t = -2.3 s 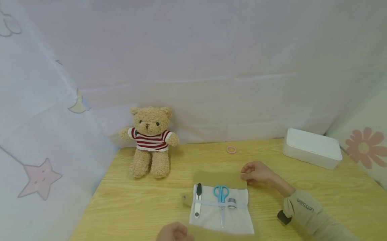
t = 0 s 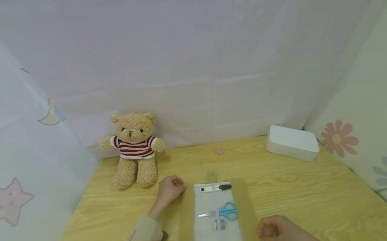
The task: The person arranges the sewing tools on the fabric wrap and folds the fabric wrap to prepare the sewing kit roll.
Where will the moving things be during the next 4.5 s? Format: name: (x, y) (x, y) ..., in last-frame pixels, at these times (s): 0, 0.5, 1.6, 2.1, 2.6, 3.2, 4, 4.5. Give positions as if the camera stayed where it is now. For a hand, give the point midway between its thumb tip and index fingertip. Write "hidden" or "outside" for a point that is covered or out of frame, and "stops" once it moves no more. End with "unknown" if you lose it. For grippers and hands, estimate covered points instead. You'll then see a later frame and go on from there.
black and silver thread snips: (216, 188) (216, 188) (216, 188) (216, 190) (217, 196) stops
left hand: (179, 186) (185, 228) (180, 236) (178, 238) (178, 231) (179, 216) stops
right hand: (256, 238) (252, 231) (250, 236) (252, 230) (255, 223) (249, 211) (245, 209) (244, 209)

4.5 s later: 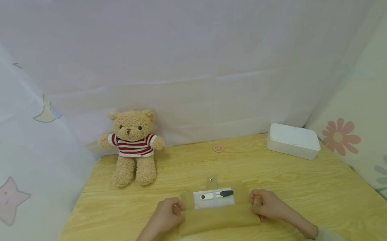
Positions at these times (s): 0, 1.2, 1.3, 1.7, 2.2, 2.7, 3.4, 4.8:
left hand: (179, 215) (189, 217) (189, 218) (189, 218) (193, 223) (192, 225) (193, 222) (189, 201)
right hand: (245, 208) (238, 203) (238, 201) (236, 201) (240, 209) (238, 220) (238, 215) (236, 197)

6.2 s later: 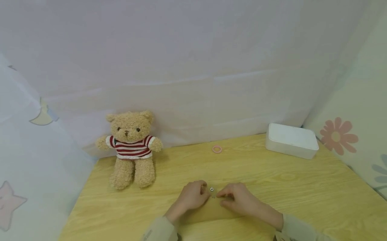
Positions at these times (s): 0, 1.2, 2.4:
left hand: (204, 191) (207, 201) (209, 202)

